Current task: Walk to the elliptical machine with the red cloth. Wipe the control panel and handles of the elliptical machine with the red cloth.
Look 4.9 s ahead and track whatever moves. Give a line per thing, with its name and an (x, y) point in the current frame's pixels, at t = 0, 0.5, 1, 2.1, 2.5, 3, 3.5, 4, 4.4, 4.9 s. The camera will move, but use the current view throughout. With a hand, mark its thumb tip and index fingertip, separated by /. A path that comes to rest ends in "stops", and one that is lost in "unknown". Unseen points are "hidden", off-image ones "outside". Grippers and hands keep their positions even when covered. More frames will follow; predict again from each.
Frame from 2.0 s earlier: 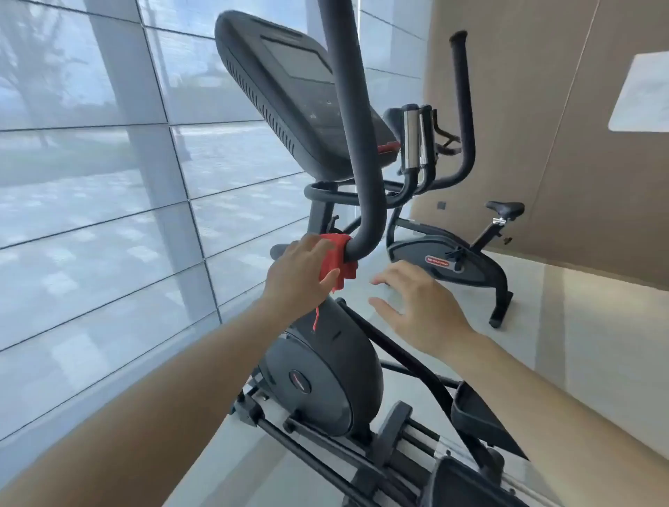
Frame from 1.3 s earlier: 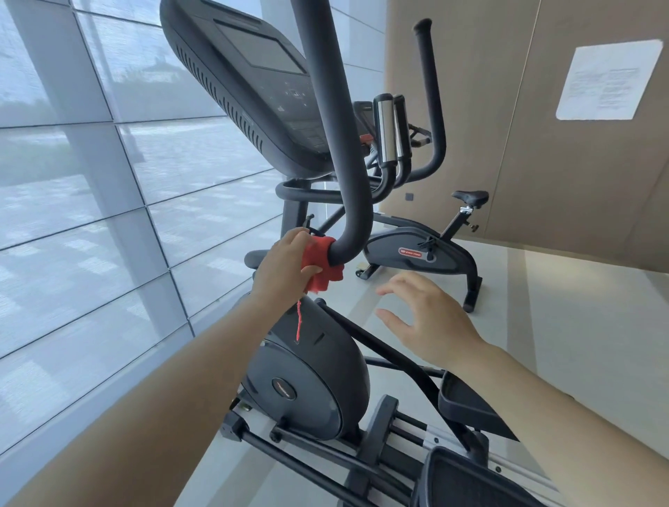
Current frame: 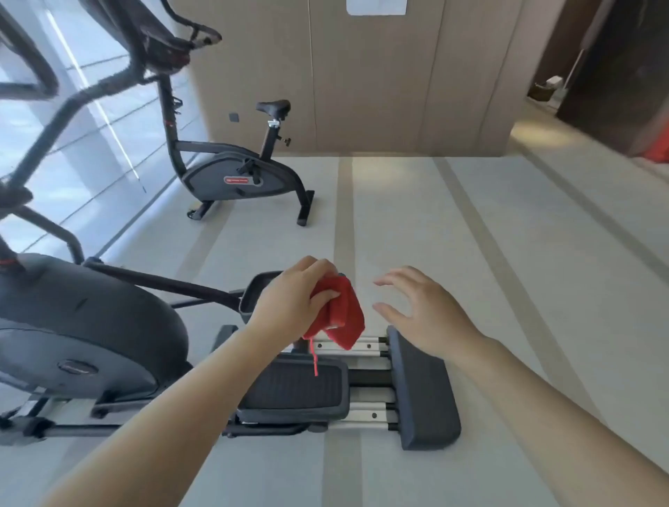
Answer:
red cloth: (337, 309) (456, 276) (477, 223) (472, 137) (413, 119) (340, 95) (279, 79) (233, 73) (188, 53) (161, 13)
left hand: (334, 286)/(337, 275) (452, 257)/(452, 250) (474, 213)/(475, 208) (466, 129)/(467, 128) (409, 110)/(409, 109) (334, 89)/(334, 87) (273, 72)/(272, 71) (226, 67)/(226, 65) (181, 46)/(183, 43) (153, 1)/outside
right hand: (376, 303)/(373, 282) (494, 283)/(487, 270) (500, 223)/(494, 216) (483, 138)/(477, 136) (428, 117)/(423, 116) (352, 95)/(347, 95) (288, 80)/(283, 79) (241, 74)/(237, 74) (198, 53)/(194, 50) (180, 30)/(175, 26)

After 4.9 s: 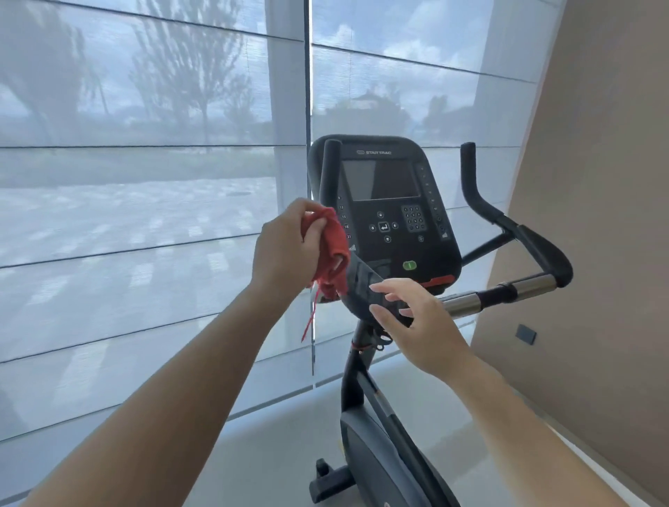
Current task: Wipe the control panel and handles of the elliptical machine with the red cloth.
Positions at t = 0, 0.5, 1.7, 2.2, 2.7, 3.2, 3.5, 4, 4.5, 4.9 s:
red cloth: (328, 252) (360, 289) (355, 281) (357, 283) (353, 284) (359, 287) (361, 286) stops
left hand: (319, 215)/(326, 210) (373, 298)/(373, 267) (359, 278)/(371, 264) (357, 288)/(372, 268) (355, 292)/(367, 281) (377, 273)/(386, 273) (381, 274)/(388, 271) (369, 267)/(379, 264) (369, 274)/(383, 272) (373, 281)/(384, 276)
right hand: (373, 307)/(369, 288) (402, 297)/(398, 282) (389, 308)/(392, 286) (373, 316)/(393, 283) (377, 321)/(399, 286) stops

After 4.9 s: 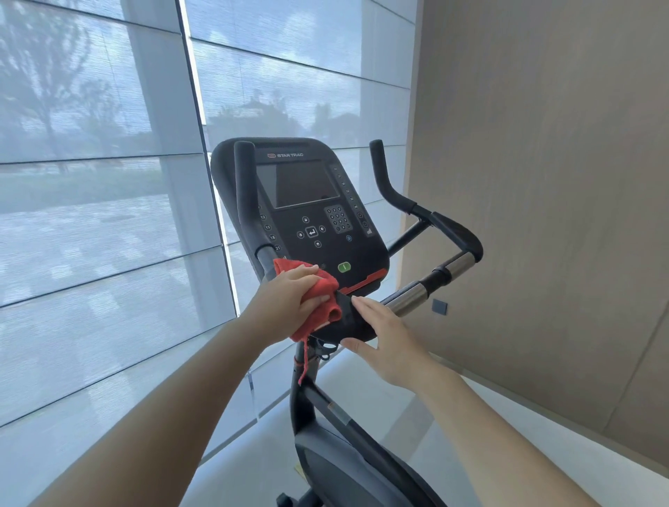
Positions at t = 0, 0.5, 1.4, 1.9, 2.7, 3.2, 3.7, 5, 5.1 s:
red cloth: (313, 297) (312, 303) (267, 259) (262, 264) (270, 262) (274, 259) (261, 234) (257, 243) (255, 243)
left hand: (325, 292)/(334, 284) (322, 301)/(330, 290) (266, 255)/(285, 245) (268, 265)/(289, 256) (274, 266)/(296, 260) (277, 259)/(294, 258) (256, 220)/(267, 219) (261, 246)/(281, 241) (256, 254)/(279, 239)
right hand: (340, 334)/(348, 291) (339, 336)/(347, 294) (299, 280)/(316, 256) (297, 284)/(307, 265) (299, 285)/(306, 268) (300, 285)/(306, 266) (286, 251)/(291, 241) (291, 255)/(291, 266) (291, 256)/(291, 268)

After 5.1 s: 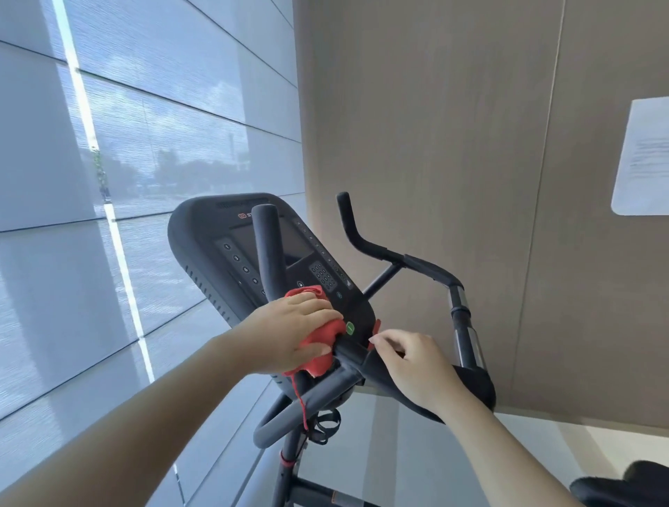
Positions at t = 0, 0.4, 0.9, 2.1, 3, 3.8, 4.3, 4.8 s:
red cloth: (317, 330) (321, 337) (336, 343) (292, 311) (238, 288) (275, 246) (271, 239) (277, 269)
left hand: (333, 345)/(343, 317) (339, 325)/(338, 314) (349, 319)/(338, 317) (279, 276)/(284, 280) (218, 245)/(225, 249) (297, 271)/(291, 238) (273, 247)/(268, 214) (276, 258)/(253, 217)
right hand: (377, 335)/(371, 349) (378, 337)/(372, 348) (382, 337)/(375, 349) (377, 335)/(369, 344) (341, 326)/(335, 318) (355, 327)/(350, 318) (351, 328)/(346, 322) (349, 329)/(342, 327)

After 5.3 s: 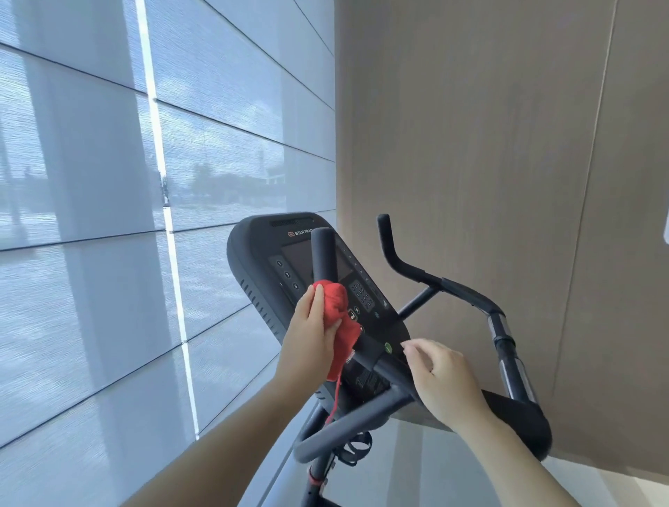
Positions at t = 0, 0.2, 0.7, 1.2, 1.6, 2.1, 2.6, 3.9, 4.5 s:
red cloth: (337, 323) (362, 325) (419, 367) (342, 306) (302, 251) (309, 282) (310, 286) (308, 263) (312, 277)
left hand: (334, 313)/(322, 278) (363, 315)/(360, 284) (433, 353)/(431, 348) (340, 284)/(348, 274) (292, 227)/(305, 223) (312, 267)/(310, 265) (308, 264)/(313, 260) (307, 245)/(302, 229) (317, 268)/(299, 235)
right hand: (410, 346)/(402, 354) (453, 345)/(438, 346) (495, 383)/(477, 379) (461, 360)/(443, 354) (401, 339)/(392, 333) (367, 341)/(373, 342) (373, 341)/(377, 346) (362, 342)/(373, 347) (369, 341)/(377, 346)

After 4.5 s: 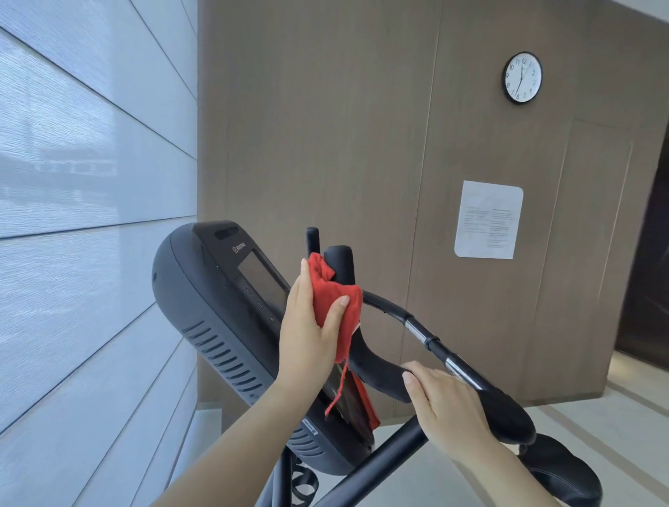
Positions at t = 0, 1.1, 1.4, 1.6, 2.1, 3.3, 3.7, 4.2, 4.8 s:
red cloth: (334, 307) (331, 332) (324, 300) (342, 336) (376, 394) (371, 344) (395, 361) (404, 370) (465, 375)
left hand: (343, 295)/(306, 254) (335, 314)/(323, 279) (329, 282)/(310, 249) (345, 315)/(323, 283) (370, 370)/(364, 353) (410, 355)/(384, 334) (421, 373)/(394, 327) (429, 367)/(406, 354) (476, 376)/(459, 374)
right hand: (409, 371)/(397, 373) (414, 376)/(393, 363) (434, 357)/(416, 343) (461, 354)/(439, 343) (485, 366)/(461, 361) (506, 370)/(488, 370) (495, 373)/(478, 375) (488, 392)/(469, 391) (482, 376)/(479, 391)

